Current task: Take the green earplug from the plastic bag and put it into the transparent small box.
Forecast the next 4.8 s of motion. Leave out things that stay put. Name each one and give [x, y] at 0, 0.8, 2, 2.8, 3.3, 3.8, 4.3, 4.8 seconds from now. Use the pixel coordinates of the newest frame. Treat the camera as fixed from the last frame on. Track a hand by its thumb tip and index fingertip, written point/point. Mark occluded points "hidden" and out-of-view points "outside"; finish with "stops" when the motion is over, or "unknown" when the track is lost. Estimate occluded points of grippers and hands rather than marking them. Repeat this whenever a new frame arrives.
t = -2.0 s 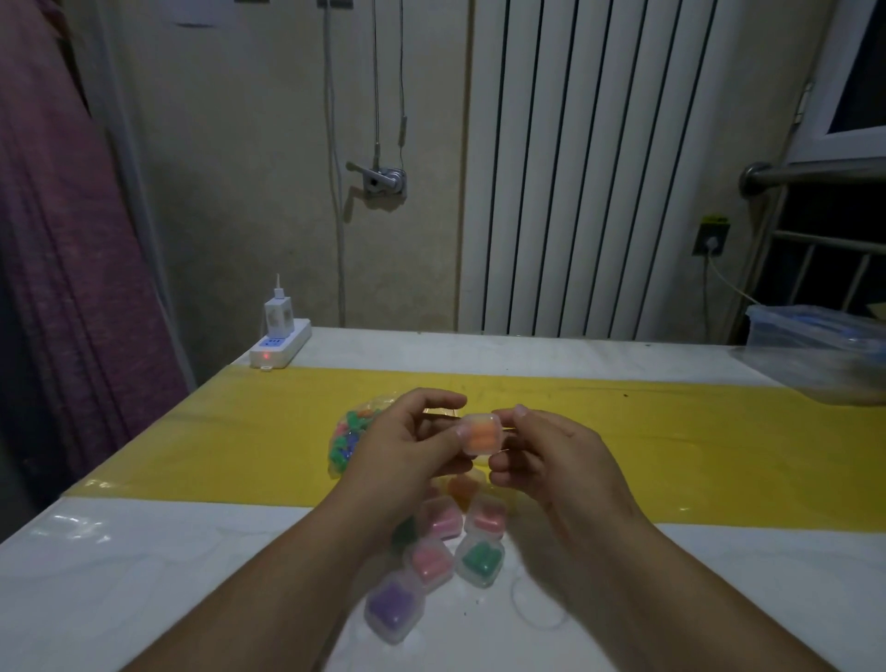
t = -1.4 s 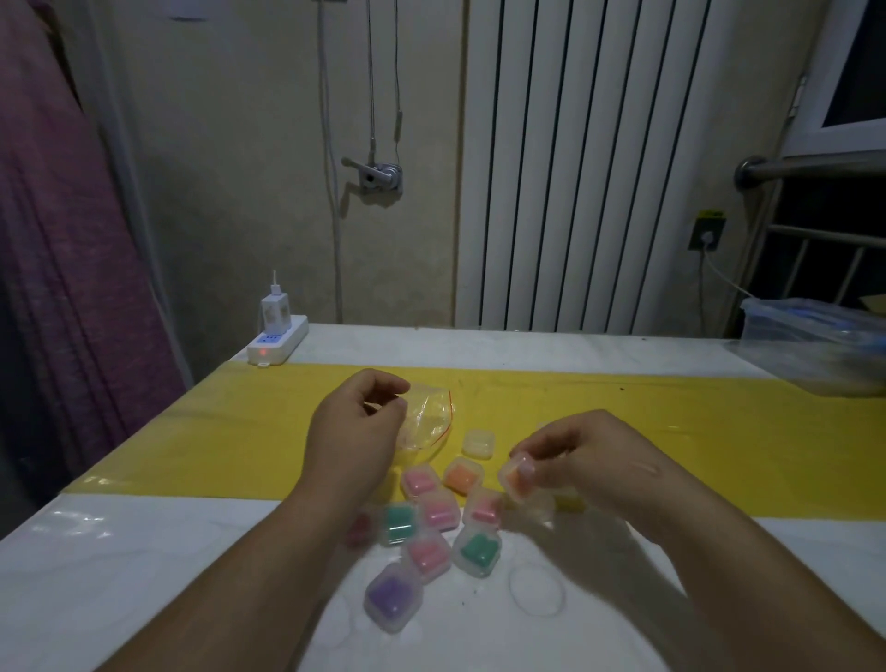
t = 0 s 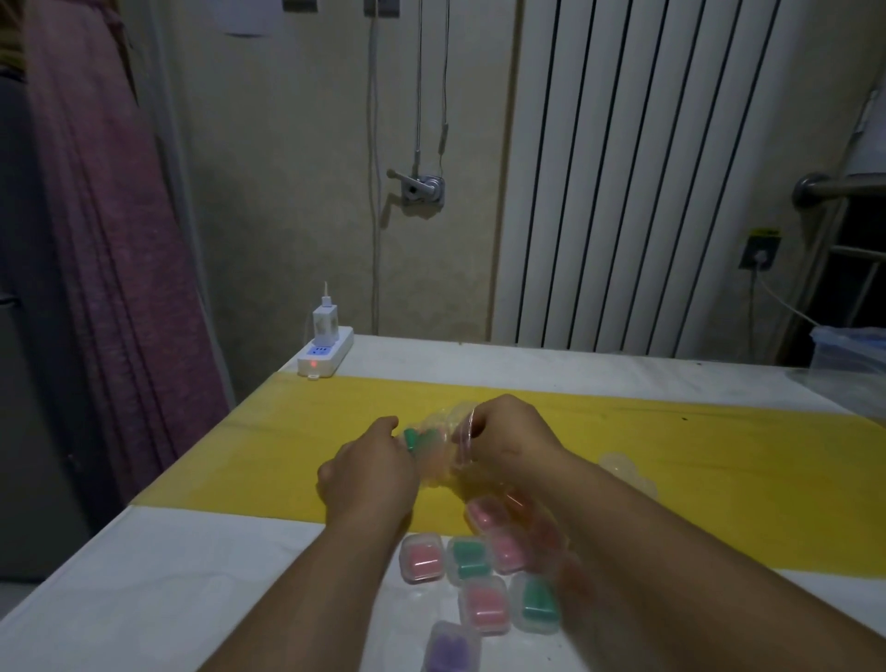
clear plastic bag of earplugs: [435, 443] [419, 436] [432, 439] [489, 466] stops
pair of green earplugs: hidden hidden [436, 426] [561, 461] [550, 473] [563, 475] [586, 458] [609, 448]
left hand: [391, 429]/[389, 406] [386, 435]/[401, 433] [389, 443]/[399, 432] [551, 465]/[557, 457] [534, 479]/[548, 462] [545, 488]/[549, 463] [554, 478]/[556, 467] [627, 571]/[605, 551]
right hand: [470, 451]/[463, 453] [428, 451]/[415, 450] [448, 420]/[438, 429] [570, 453]/[570, 444] [586, 449]/[593, 440] [574, 473]/[572, 451] [590, 459]/[588, 447] [616, 449]/[613, 438]

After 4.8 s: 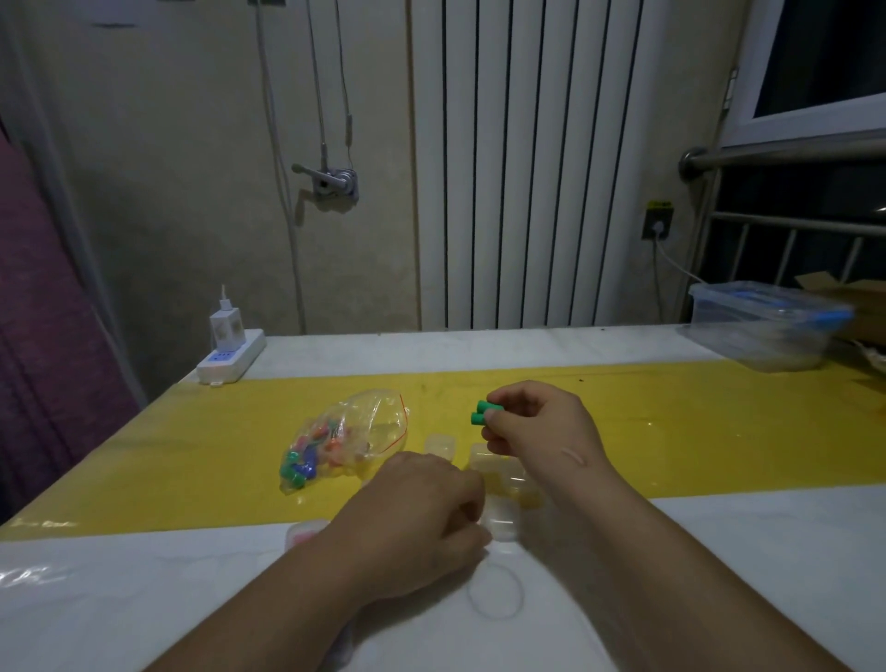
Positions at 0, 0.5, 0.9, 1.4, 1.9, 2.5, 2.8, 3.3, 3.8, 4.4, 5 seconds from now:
pair of green earplugs: [485, 413] [485, 412] [483, 416] [451, 455] [447, 473] [451, 455] [453, 446] [437, 461] [437, 467] [435, 475] [442, 471]
small clear hinged box: [501, 518] [471, 485] [447, 459] [421, 451] [417, 446] [424, 455] [405, 447] [414, 434] stops
left hand: [492, 522]/[477, 507] [523, 556]/[530, 518] [468, 487]/[480, 417] [438, 476]/[429, 430] [433, 466]/[415, 437] [435, 468]/[428, 422] [426, 454]/[413, 429] [426, 445]/[419, 420] [432, 440]/[411, 426] [433, 448]/[408, 428] [413, 416]/[405, 411]
right hand: [491, 413]/[487, 403] [492, 410]/[488, 402] [492, 418]/[480, 406] [457, 446]/[449, 448] [428, 445]/[434, 463] [436, 433]/[436, 434] [455, 427]/[443, 436] [429, 426]/[421, 455] [432, 451]/[424, 461] [424, 435]/[416, 470] [436, 450]/[433, 468]

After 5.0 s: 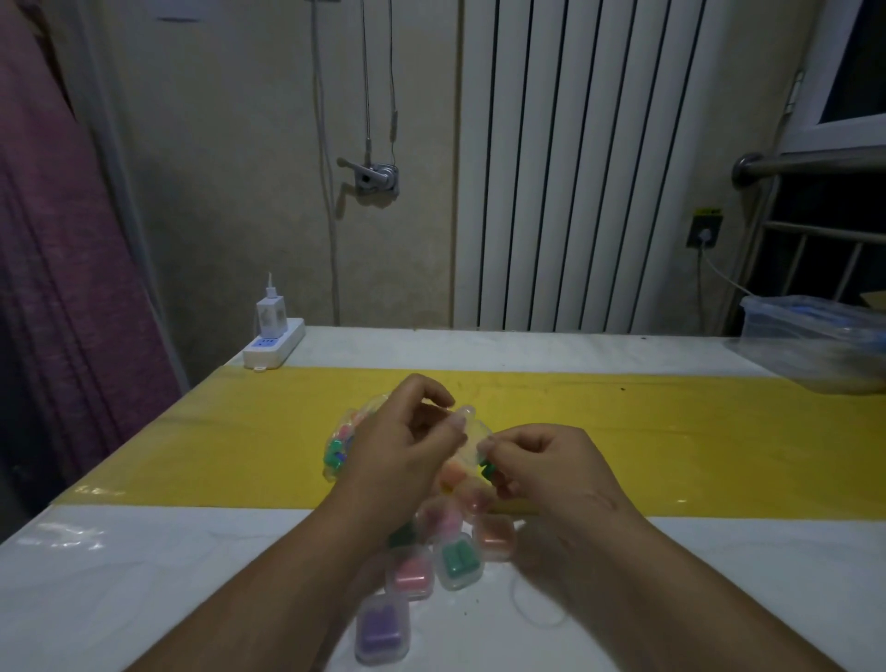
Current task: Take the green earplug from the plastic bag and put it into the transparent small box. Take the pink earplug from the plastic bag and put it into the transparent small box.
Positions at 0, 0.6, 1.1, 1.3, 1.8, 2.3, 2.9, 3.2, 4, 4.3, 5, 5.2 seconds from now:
clear plastic bag of earplugs: [349, 434] [349, 434] [349, 434] [349, 434] [349, 434] [349, 434] [349, 434] [349, 434] [349, 434] [349, 434] [337, 418] [338, 415]
pair of green earplugs: [490, 471] [485, 455] [504, 419] [488, 426] [478, 435] [481, 442] [480, 435] [479, 438] [499, 508] stops
small clear hinged box: [467, 431] [446, 444] [452, 440] [451, 439] [450, 438] [455, 438] [480, 435] [479, 437] [499, 508] stops
left hand: [463, 414]/[457, 408] [469, 464]/[467, 428] [466, 455]/[459, 417] [469, 455]/[461, 417] [473, 454]/[465, 418] [477, 459]/[470, 403] [462, 430]/[471, 416] [466, 428]/[459, 402] [324, 427]/[365, 388] [310, 428]/[346, 393] [341, 415]/[340, 418] [336, 410]/[337, 406]
right hand: [484, 450]/[480, 468] [484, 441]/[476, 449] [515, 415]/[510, 401] [494, 423]/[497, 413] [483, 422]/[475, 411] [486, 431]/[488, 429] [483, 422]/[490, 424] [491, 400]/[476, 427] [489, 480]/[493, 483] [465, 435]/[457, 431] [397, 421]/[383, 427] [394, 421]/[393, 422]

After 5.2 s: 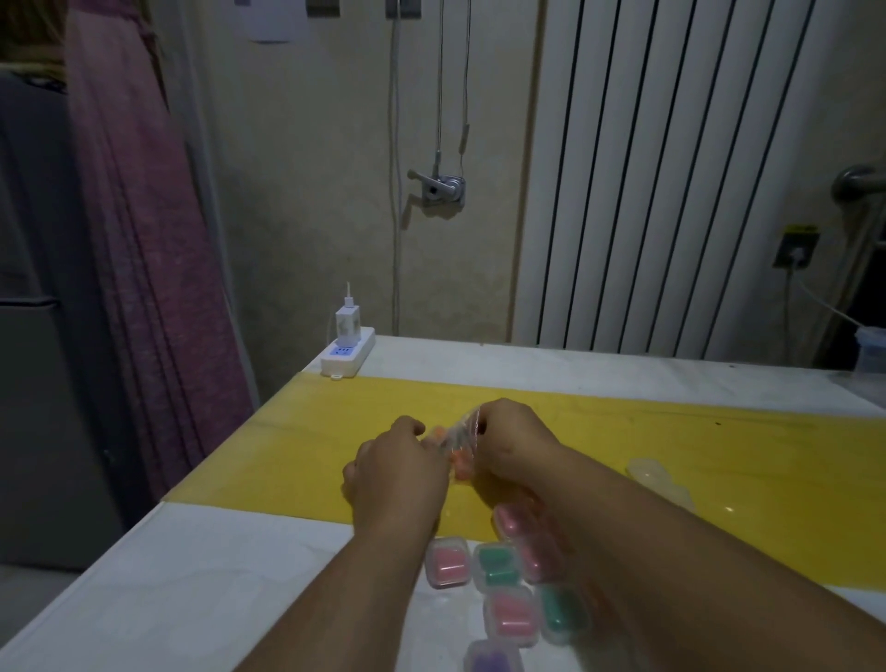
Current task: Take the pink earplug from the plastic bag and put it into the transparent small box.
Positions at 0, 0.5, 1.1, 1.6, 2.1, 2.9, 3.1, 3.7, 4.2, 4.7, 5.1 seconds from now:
clear plastic bag of earplugs: [455, 445] [459, 449] [457, 453] [463, 456] [498, 459] stops
pair of pink earplugs: hidden hidden hidden [468, 461] [570, 450] [597, 487] [597, 492] [642, 468] [650, 462] [629, 476] [584, 497]
small clear hinged box: [574, 482] [574, 482] [574, 482] [574, 482] [574, 482] [574, 482] [574, 482] [574, 482] [581, 483] [553, 451] [545, 471]
left hand: [423, 429]/[421, 423] [443, 450]/[442, 442] [434, 447]/[442, 444] [437, 450]/[441, 445] [450, 438]/[455, 406] [589, 480]/[581, 482] [589, 485]/[589, 485] [562, 460]/[569, 441] [605, 482]/[583, 452] [560, 475]/[556, 433] [555, 511]/[547, 428]
right hand: [477, 443]/[474, 443] [478, 436]/[465, 435] [459, 466]/[464, 471] [465, 473]/[462, 472] [565, 449]/[565, 450] [612, 499]/[604, 475] [605, 509]/[591, 479] [642, 465]/[644, 468] [650, 457]/[652, 461] [628, 473]/[624, 465] [570, 444]/[562, 491]

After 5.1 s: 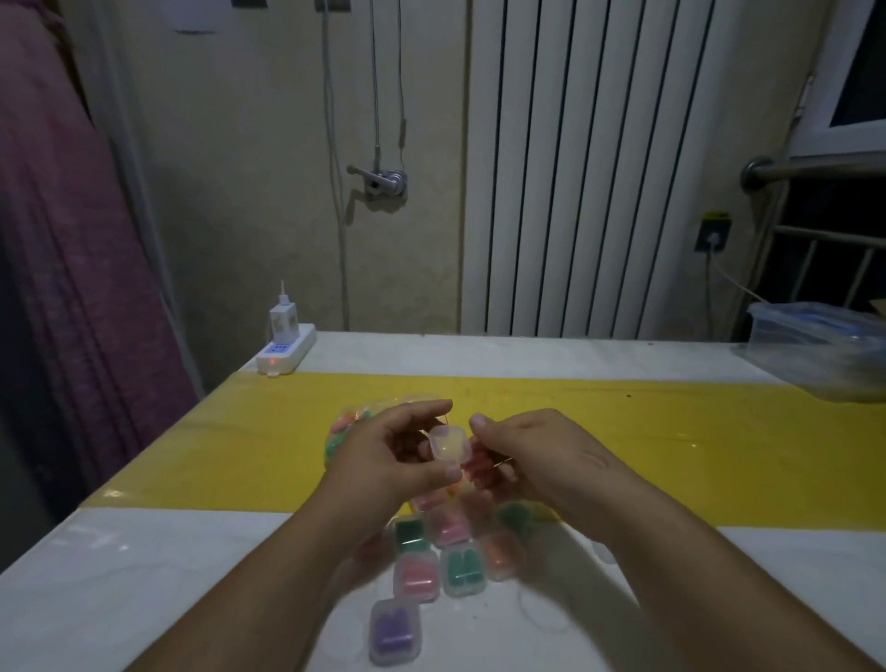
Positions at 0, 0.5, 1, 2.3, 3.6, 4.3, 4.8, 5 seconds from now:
pair of pink earplugs: [479, 464] [476, 453] [481, 464] hidden [498, 427] [470, 439] stops
left hand: [457, 480]/[451, 406] [455, 461]/[454, 424] [469, 456]/[469, 430] [468, 460]/[457, 440] [467, 468]/[464, 427] [470, 467]/[464, 426] stops
right hand: [466, 418]/[462, 461] [481, 448]/[472, 453] [473, 441]/[467, 469] [459, 452]/[460, 481] [497, 425]/[499, 425] [471, 438]/[477, 428] [464, 432]/[467, 434] [467, 433]/[493, 426]

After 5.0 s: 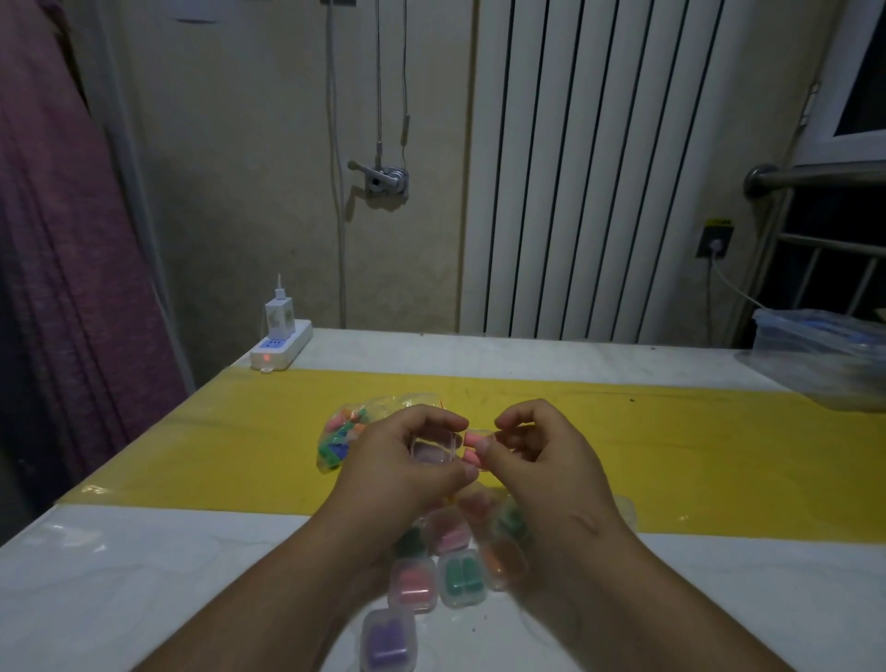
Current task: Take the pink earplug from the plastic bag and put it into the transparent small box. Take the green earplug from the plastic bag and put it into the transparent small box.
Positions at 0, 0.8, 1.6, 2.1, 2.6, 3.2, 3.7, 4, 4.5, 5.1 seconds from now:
clear plastic bag of earplugs: [356, 427] [356, 427] [356, 427] [356, 427] [377, 430] [394, 410] [412, 416] [415, 421] [421, 424] [412, 426]
pair of pink earplugs: [472, 448] [474, 438] [543, 545] [535, 556] stops
small clear hinged box: [440, 448] [474, 438] [543, 545] [535, 556] stops
left hand: [477, 471]/[467, 428] [474, 453]/[468, 412] [369, 420]/[394, 395] [317, 436]/[339, 398] [302, 419]/[308, 408] [341, 411]/[355, 414] [387, 441]/[401, 409] [386, 441]/[406, 414] [406, 444]/[415, 418] [403, 432]/[408, 413]
right hand: [468, 434]/[496, 427] [497, 422]/[478, 426] [546, 525]/[552, 523] [493, 448]/[495, 459] [451, 411]/[432, 412] [445, 398]/[420, 405] [440, 376]/[423, 412] [447, 415]/[409, 415] [429, 424]/[425, 425] [410, 436]/[392, 418]

